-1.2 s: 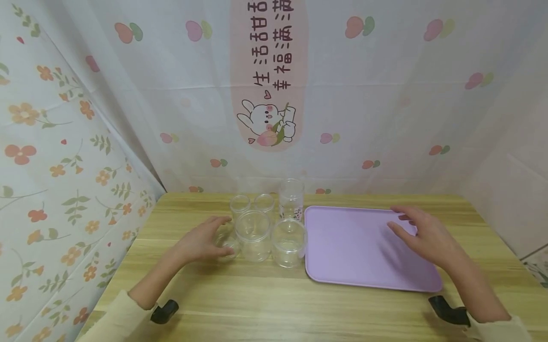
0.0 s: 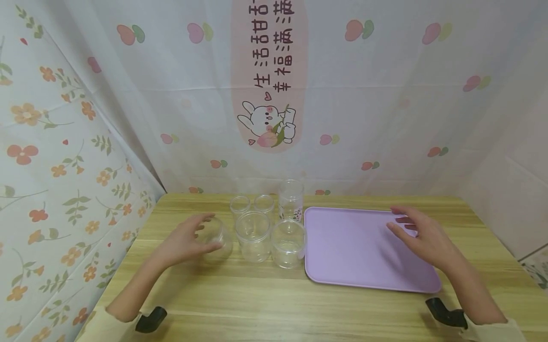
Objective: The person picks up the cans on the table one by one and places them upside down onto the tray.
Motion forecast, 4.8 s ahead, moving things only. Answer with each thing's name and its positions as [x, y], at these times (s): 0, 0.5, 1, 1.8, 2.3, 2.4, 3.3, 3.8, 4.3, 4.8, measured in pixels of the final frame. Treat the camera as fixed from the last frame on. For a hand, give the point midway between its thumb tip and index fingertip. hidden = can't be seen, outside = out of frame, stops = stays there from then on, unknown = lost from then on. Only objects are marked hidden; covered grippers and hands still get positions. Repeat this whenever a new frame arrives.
clear round plastic jar: [215, 238] [210, 238] [205, 235] [203, 225] [205, 218] [206, 217] [213, 215] [216, 215] [217, 214] [221, 213]
left hand: [221, 230] [210, 225] [203, 222] [201, 214] [200, 208] [200, 208] [207, 205] [211, 206] [211, 206] [215, 204]

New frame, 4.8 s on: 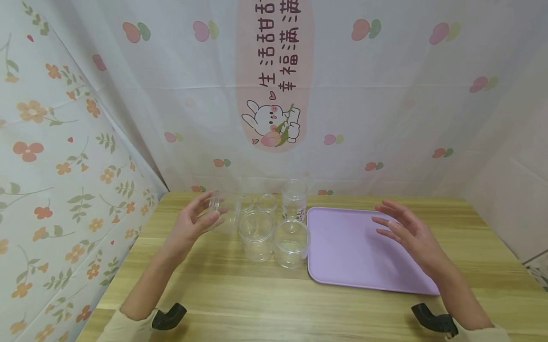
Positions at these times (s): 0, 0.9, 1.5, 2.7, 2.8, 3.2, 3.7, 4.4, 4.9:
clear round plastic jar: [224, 212] [227, 210] [234, 209] [249, 204] [251, 204] [256, 202] [258, 201] stops
left hand: [219, 203] [221, 199] [228, 200] [242, 198] [243, 197] [249, 196] [251, 195] [253, 195] [256, 196]
right hand: [390, 213] [382, 211] [376, 212] [359, 209] [358, 209] [352, 210] [349, 210] [341, 210] [339, 211]

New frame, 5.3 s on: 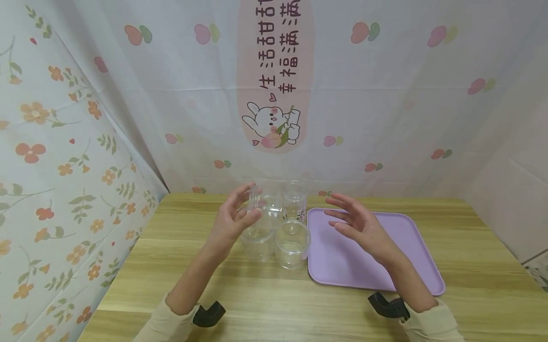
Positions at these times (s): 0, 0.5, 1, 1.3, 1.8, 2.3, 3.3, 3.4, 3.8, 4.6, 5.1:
clear round plastic jar: [266, 205] [269, 206] [274, 208] [277, 208] [282, 207] [287, 206] [296, 208] [297, 208] [297, 208] [298, 214] [301, 218]
left hand: [259, 198] [264, 199] [269, 200] [271, 202] [276, 202] [280, 201] [289, 202] [290, 201] [290, 202] [292, 210] [292, 215]
right hand: [336, 211] [332, 211] [328, 211] [326, 211] [319, 210] [314, 210] [308, 209] [309, 209] [309, 209] [311, 214] [313, 219]

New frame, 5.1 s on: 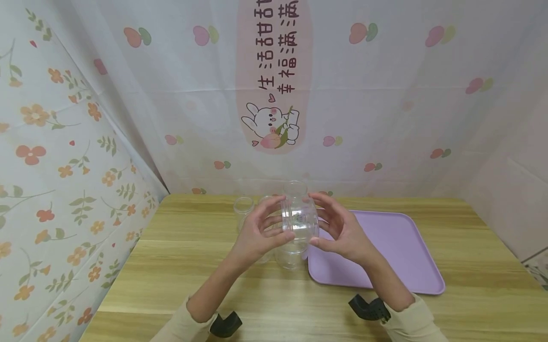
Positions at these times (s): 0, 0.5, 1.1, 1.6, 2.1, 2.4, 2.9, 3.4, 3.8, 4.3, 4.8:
clear round plastic jar: [301, 218] [303, 219] [312, 219] [319, 219] [327, 220] [329, 221] [332, 222] [336, 224] [340, 224] [344, 226] [346, 227]
left hand: [292, 215] [291, 217] [285, 216] [278, 215] [268, 214] [264, 214] [259, 216] [259, 221] stops
right hand: [313, 219] [316, 219] [325, 218] [333, 218] [341, 220] [343, 220] [347, 222] [351, 224] [355, 223] [360, 224] [362, 226]

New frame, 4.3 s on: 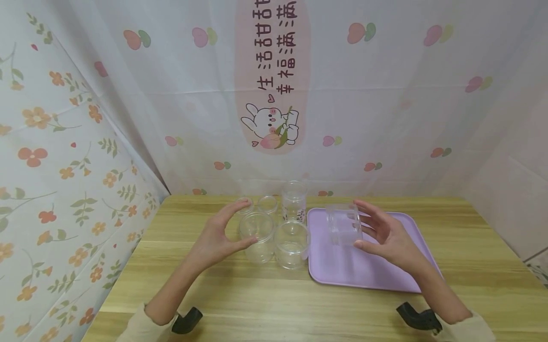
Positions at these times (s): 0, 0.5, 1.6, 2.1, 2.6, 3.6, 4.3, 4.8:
clear round plastic jar: [344, 225] [346, 227] [355, 230] [358, 231] [359, 231] [359, 232] [361, 233] [363, 237]
left hand: [257, 223] [256, 224] [260, 226] [265, 227] [268, 229] [271, 232] stops
right hand: [360, 224] [362, 226] [372, 229] [375, 229] [376, 230] [376, 230] [376, 231] [379, 237]

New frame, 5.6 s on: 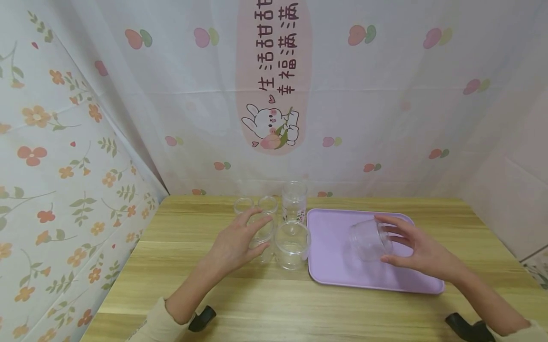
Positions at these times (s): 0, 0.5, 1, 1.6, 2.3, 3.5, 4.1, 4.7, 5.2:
clear round plastic jar: [370, 239] [378, 239] [388, 240] [395, 238] [397, 231] stops
clear round plastic jar: [258, 238] [258, 238] [258, 238] [258, 238] [258, 238] [258, 239] [254, 240] [247, 242] [242, 239]
left hand: [273, 233] [273, 233] [273, 233] [273, 233] [273, 233] [273, 235] [268, 237] [259, 237] [255, 234]
right hand: [382, 239] [389, 238] [394, 239] [399, 233] [399, 228] stops

